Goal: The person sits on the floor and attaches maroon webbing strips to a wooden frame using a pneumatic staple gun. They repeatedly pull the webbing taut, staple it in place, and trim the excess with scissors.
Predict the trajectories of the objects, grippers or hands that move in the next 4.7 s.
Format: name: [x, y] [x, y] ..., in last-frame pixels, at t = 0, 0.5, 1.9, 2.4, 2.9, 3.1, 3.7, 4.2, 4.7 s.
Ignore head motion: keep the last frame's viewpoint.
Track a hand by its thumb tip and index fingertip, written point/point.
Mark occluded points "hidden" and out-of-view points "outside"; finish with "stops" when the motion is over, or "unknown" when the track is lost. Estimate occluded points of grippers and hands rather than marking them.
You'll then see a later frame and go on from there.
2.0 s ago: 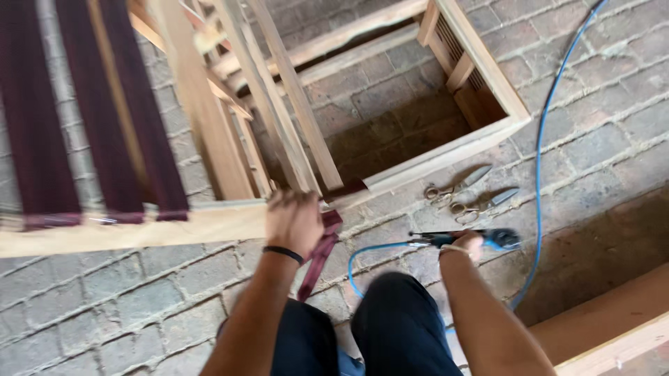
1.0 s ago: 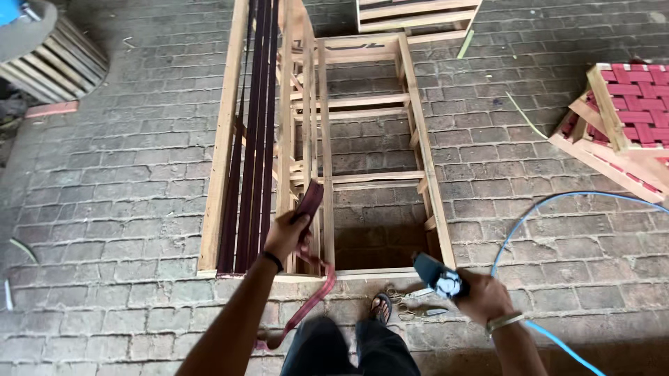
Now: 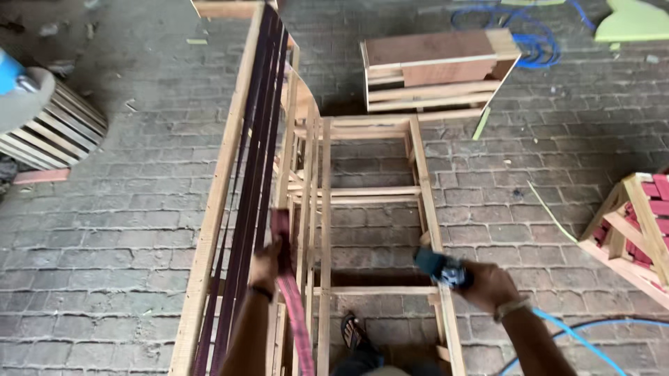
blue pneumatic staple gun: [443, 268] [414, 146] [299, 49] [288, 77] [283, 82] [281, 82] [280, 81] [281, 80] [281, 91]
maroon webbing strip: [282, 240] [275, 151] [275, 73] [271, 89] [272, 90] [271, 90] [272, 95] [270, 102] [267, 119]
blue air hose: [580, 339] hidden [322, 48] [310, 74] [315, 75] [316, 72] [315, 72] [310, 74] [312, 80]
left hand: [278, 238]/[284, 249] [275, 146]/[282, 155] [275, 72]/[275, 77] [272, 90]/[270, 88] [272, 91]/[270, 89] [271, 91]/[269, 89] [273, 96]/[269, 94] [273, 102]/[272, 107] [274, 119]/[270, 128]
right hand: [451, 285]/[454, 272] [420, 158]/[424, 153] [297, 50]/[300, 51] [286, 77]/[289, 79] [282, 82]/[285, 83] [280, 81]/[282, 83] [280, 80]/[281, 83] [279, 79]/[279, 83] [280, 90]/[280, 96]

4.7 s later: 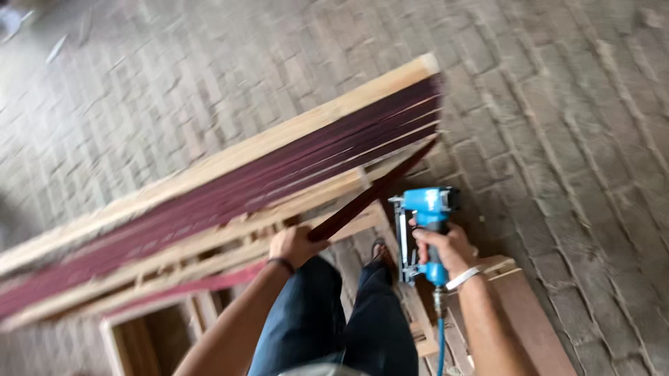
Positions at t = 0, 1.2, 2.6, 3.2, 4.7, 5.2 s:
blue pneumatic staple gun: [426, 225] [72, 367] outside [112, 332] [148, 259] [162, 274]
maroon webbing strip: [350, 209] outside [57, 347] [106, 307] [181, 246] [176, 245]
blue air hose: [441, 345] outside outside [66, 367] [165, 332] [157, 333]
left hand: [330, 244]/[313, 241] outside [46, 365]/[58, 349] [81, 325]/[92, 313] [172, 251]/[169, 253] [158, 254]/[163, 253]
right hand: [416, 231]/[412, 224] outside/[80, 371] outside [99, 325]/[116, 320] [142, 250]/[144, 250] [157, 267]/[162, 265]

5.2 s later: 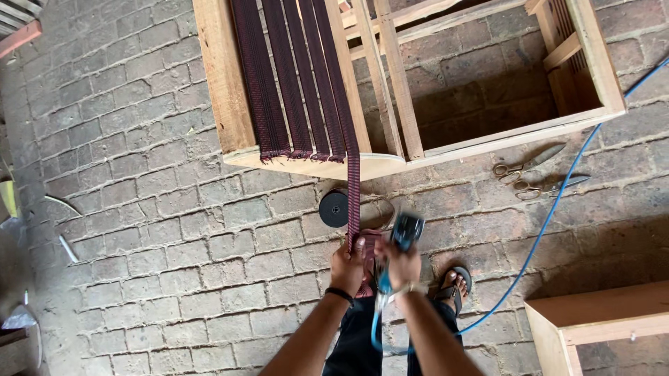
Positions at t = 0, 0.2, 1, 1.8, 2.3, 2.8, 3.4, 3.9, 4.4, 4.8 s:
blue pneumatic staple gun: [400, 242] [396, 180] [395, 200] [396, 219] [396, 225] [391, 221] [389, 213] [404, 211] [460, 218] [472, 196]
maroon webbing strip: [353, 198] [357, 200] [349, 200] [337, 185] [339, 184] [339, 186] [339, 185] [338, 190] [339, 171] [335, 146]
blue air hose: [523, 269] [523, 244] [539, 184] [516, 242] [516, 264] [507, 258] [510, 246] [532, 258] [533, 202] [519, 189]
left hand: [364, 240]/[369, 244] [367, 245]/[372, 239] [349, 244]/[350, 246] [319, 205]/[316, 205] [321, 206]/[318, 205] [324, 208]/[323, 206] [325, 214]/[328, 212] [344, 208]/[340, 214] [356, 166]/[363, 175] [352, 145]/[358, 152]
right hand: [384, 241]/[385, 241] [374, 184]/[375, 186] [378, 215]/[383, 213] [373, 225]/[371, 206] [370, 230]/[368, 211] [366, 227]/[364, 211] [366, 217]/[363, 200] [383, 222]/[393, 215] [449, 241]/[457, 217] [464, 208]/[473, 198]

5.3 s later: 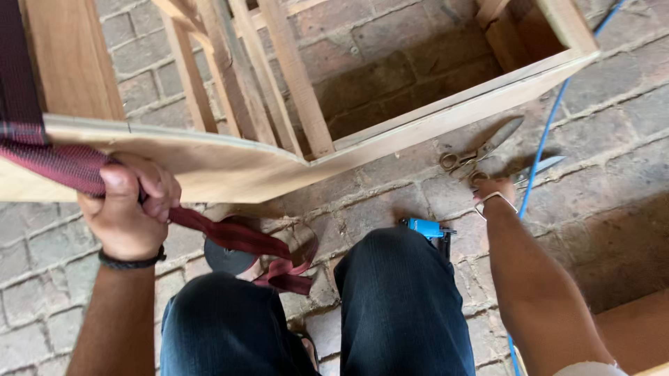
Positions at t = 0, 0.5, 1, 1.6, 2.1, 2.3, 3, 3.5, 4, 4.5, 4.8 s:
large brass-handled scissors: [520, 174] [478, 175] [246, 182] [140, 193] [290, 143] [422, 127] [478, 173] stops
maroon webbing strip: [73, 167] [72, 194] [37, 231] [18, 256] [113, 231] [189, 204] [257, 209] [214, 238] [260, 237] [286, 231] [218, 245]
roll of maroon webbing: [230, 251] [230, 251] [230, 251] [230, 251] [230, 251] [230, 251] [230, 251] [230, 251] [229, 237] [232, 243] [161, 328]
left hand: [107, 177]/[154, 198] [108, 199]/[149, 212] [45, 257]/[79, 262] [32, 287]/[52, 289] [115, 252]/[125, 252] [188, 231]/[192, 226] [260, 218]/[252, 214] [211, 245]/[214, 236] [260, 239]/[205, 242] [256, 250]/[207, 238] [148, 321]/[191, 271]
right hand: [480, 183]/[488, 183] [444, 204]/[446, 204] [316, 216]/[313, 193] [246, 186]/[258, 176] [331, 184]/[340, 172] [399, 166]/[407, 180] [424, 153]/[425, 145] [221, 261]/[215, 248] [270, 240]/[269, 228] [295, 243]/[290, 205] [177, 375]/[103, 295]

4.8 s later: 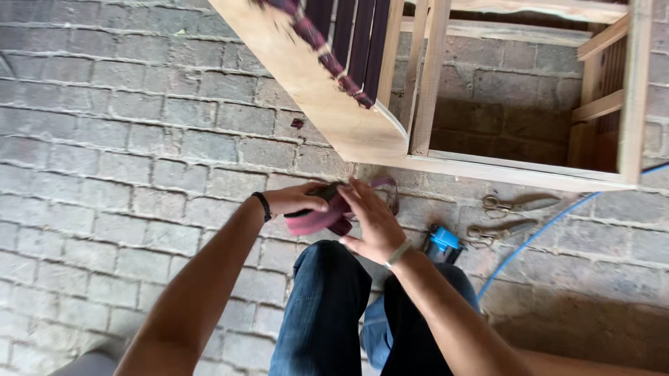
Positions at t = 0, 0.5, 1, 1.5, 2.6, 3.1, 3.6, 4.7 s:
maroon webbing strip: [382, 193] [329, 251] outside [158, 366] outside outside [217, 335] outside
roll of maroon webbing: [319, 212] outside hidden hidden hidden hidden hidden hidden
left hand: [326, 206]/[334, 191] outside/[306, 350] outside [8, 331]/outside outside outside/[152, 347] [57, 321]/[76, 303] outside

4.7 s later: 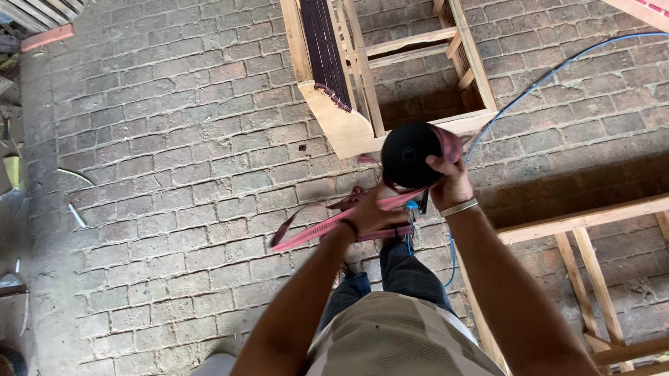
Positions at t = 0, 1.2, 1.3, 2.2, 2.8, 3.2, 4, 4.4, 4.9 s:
maroon webbing strip: [334, 222] [367, 232] [367, 232] [356, 214] [352, 214] [361, 207] [363, 241] [362, 228] [361, 227]
roll of maroon webbing: [418, 156] [373, 190] [371, 188] [353, 158] [360, 150] [361, 145] [364, 146] [390, 139] [419, 122]
left hand: [400, 213]/[387, 188] [369, 208]/[372, 166] [365, 208]/[361, 159] [350, 194]/[331, 160] [339, 233]/[306, 205] [349, 216]/[345, 199] [379, 219]/[360, 187] [345, 237]/[332, 217] [360, 224]/[353, 200]
right hand: [432, 159]/[435, 134] [371, 218]/[371, 176] [373, 215]/[373, 176] [352, 179]/[369, 144] [366, 172]/[390, 107] [366, 166]/[395, 103] [362, 168]/[397, 112] [386, 156]/[426, 105] [408, 137]/[455, 86]

